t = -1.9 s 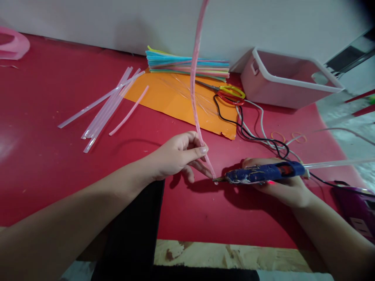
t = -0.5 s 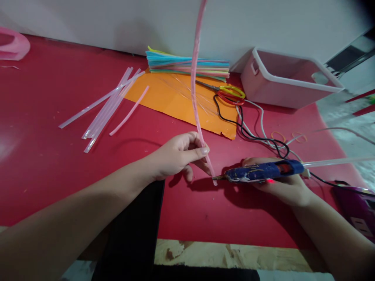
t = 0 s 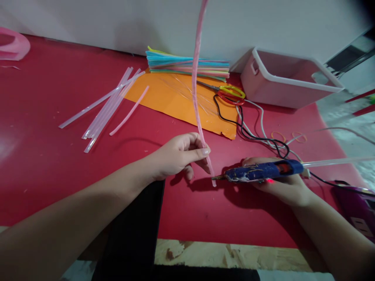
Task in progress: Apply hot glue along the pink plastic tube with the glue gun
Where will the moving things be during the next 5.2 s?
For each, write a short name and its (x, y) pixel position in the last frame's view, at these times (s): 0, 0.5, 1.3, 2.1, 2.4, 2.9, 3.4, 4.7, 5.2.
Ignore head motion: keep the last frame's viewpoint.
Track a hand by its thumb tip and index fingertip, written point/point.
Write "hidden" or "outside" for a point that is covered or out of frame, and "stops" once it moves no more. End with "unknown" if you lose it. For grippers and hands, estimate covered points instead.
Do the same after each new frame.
long pink plastic tube: (195, 87) (195, 87) (197, 88) (199, 89) (203, 91) (205, 91) (207, 91) (213, 92) (215, 93)
left hand: (212, 153)/(204, 151) (212, 152)/(204, 151) (212, 154)/(204, 153) (214, 156)/(204, 157) (212, 157)/(205, 157) (215, 159)/(206, 159) (214, 159)/(206, 161) (225, 170)/(206, 164) (228, 174)/(206, 166)

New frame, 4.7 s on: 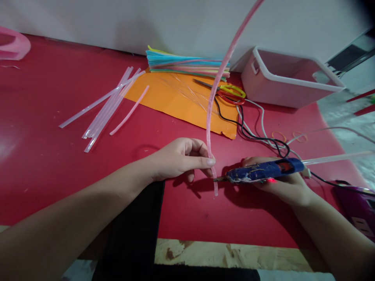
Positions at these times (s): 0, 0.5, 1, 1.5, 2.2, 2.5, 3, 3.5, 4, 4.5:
long pink plastic tube: (214, 91) (216, 92) (221, 93) (225, 94) (190, 87) (133, 79) (165, 110) (200, 93) (199, 103) (226, 112)
blue hot glue gun: (262, 171) (263, 171) (263, 171) (264, 171) (268, 169) (288, 156) (243, 157) (260, 153) (274, 156) (274, 156)
left hand: (225, 169)/(207, 164) (229, 173)/(207, 165) (227, 176)/(208, 168) (216, 171)/(209, 169) (211, 147)/(202, 147) (211, 134)/(195, 136) (209, 133)/(198, 135) (218, 154)/(206, 149) (212, 163)/(202, 151) (218, 169)/(202, 151)
right hand: (254, 181)/(246, 183) (252, 180)/(245, 182) (253, 180)/(246, 181) (252, 179)/(244, 177) (255, 180)/(246, 168) (255, 165)/(254, 154) (259, 163)/(240, 150) (254, 149)/(244, 147) (197, 139)/(196, 143) (222, 93)/(224, 114)

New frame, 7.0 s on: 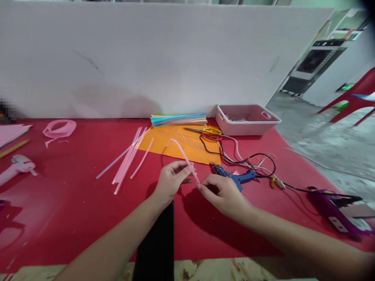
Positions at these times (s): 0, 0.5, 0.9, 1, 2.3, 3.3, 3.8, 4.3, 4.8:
long pink plastic tube: (183, 153) (183, 156) (176, 151) (177, 154) (167, 145) (171, 148) (179, 157) (182, 152) (191, 154)
blue hot glue gun: (232, 178) (232, 178) (232, 178) (232, 178) (232, 178) (232, 178) (232, 178) (231, 181) (237, 207)
left hand: (196, 165)/(192, 166) (195, 165)/(190, 166) (194, 164)/(187, 168) (192, 163)/(186, 167) (194, 167)/(190, 166) (186, 161)/(187, 163) (187, 161)/(184, 164) (189, 166)/(189, 164) (200, 177)/(190, 170)
right hand: (198, 185)/(206, 195) (192, 182)/(196, 185) (189, 183)/(194, 184) (189, 182)/(194, 185) (202, 181)/(206, 190) (203, 188)/(207, 194) (205, 194)/(208, 205) (248, 180)/(232, 171) (240, 198)/(231, 197)

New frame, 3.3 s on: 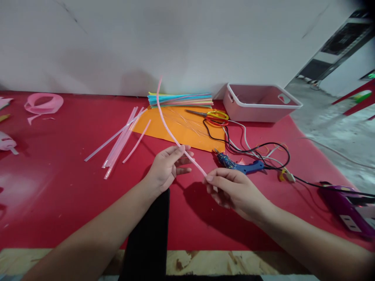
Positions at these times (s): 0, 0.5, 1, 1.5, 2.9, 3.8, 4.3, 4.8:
long pink plastic tube: (168, 130) (178, 141) (181, 136) (192, 139) (206, 155) (186, 141) (174, 134) (186, 125)
blue hot glue gun: (236, 165) (236, 165) (235, 170) (241, 200) (250, 205) (258, 199) (251, 193) (251, 190)
left hand: (186, 147)/(187, 149) (187, 147)/(183, 150) (189, 153)/(188, 150) (201, 165)/(190, 156) (193, 184)/(198, 181) unknown
right hand: (203, 179)/(208, 185) (206, 186)/(208, 196) (254, 171)/(237, 160) (244, 189)/(234, 188) (248, 199)/(230, 192) (254, 190)/(239, 185) (250, 196)/(235, 185) (246, 194)/(236, 185)

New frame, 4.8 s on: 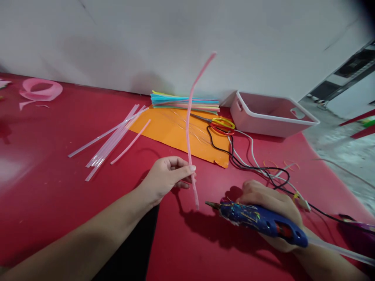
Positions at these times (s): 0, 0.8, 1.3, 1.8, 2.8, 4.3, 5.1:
long pink plastic tube: (187, 129) (191, 119) (195, 122) (195, 122) (199, 124) (212, 130) (219, 130)
blue hot glue gun: (260, 220) (250, 226) (249, 227) (246, 226) (246, 224) (251, 220) (252, 218)
left hand: (201, 170)/(189, 173) (199, 173)/(189, 176) (197, 172)/(189, 175) (196, 173)/(190, 176) (198, 176)/(192, 178) (205, 183)/(196, 185) (210, 195)/(197, 191)
right hand: (254, 224)/(241, 209) (253, 236)/(230, 216) (252, 238)/(228, 216) (251, 239)/(228, 216) (244, 231)/(227, 214) (243, 228)/(231, 214) (244, 226)/(231, 213)

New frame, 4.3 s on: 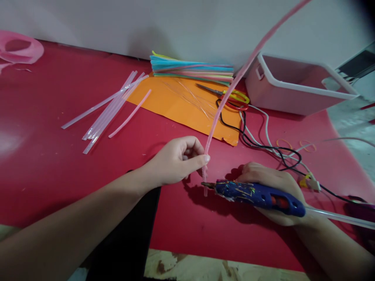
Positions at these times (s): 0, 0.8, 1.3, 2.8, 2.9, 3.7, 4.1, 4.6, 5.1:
long pink plastic tube: (227, 95) (237, 94) (216, 93) (217, 94) (219, 94) (221, 94) (222, 94) (225, 93) (227, 94)
blue hot glue gun: (258, 196) (260, 194) (266, 204) (260, 201) (260, 201) (260, 201) (260, 201) (259, 198) (259, 198)
left hand: (211, 159)/(201, 160) (216, 170)/(203, 167) (211, 157)/(201, 158) (208, 155)/(200, 158) (208, 156)/(200, 158) (209, 157)/(199, 158) (208, 158)/(200, 159) (209, 160)/(200, 162) (211, 162)/(201, 164)
right hand: (249, 203)/(236, 190) (251, 201)/(237, 189) (260, 211)/(242, 199) (257, 211)/(239, 196) (257, 211)/(239, 196) (247, 209)/(238, 196) (247, 208)/(239, 196) (248, 204)/(238, 195) (249, 204)/(239, 194)

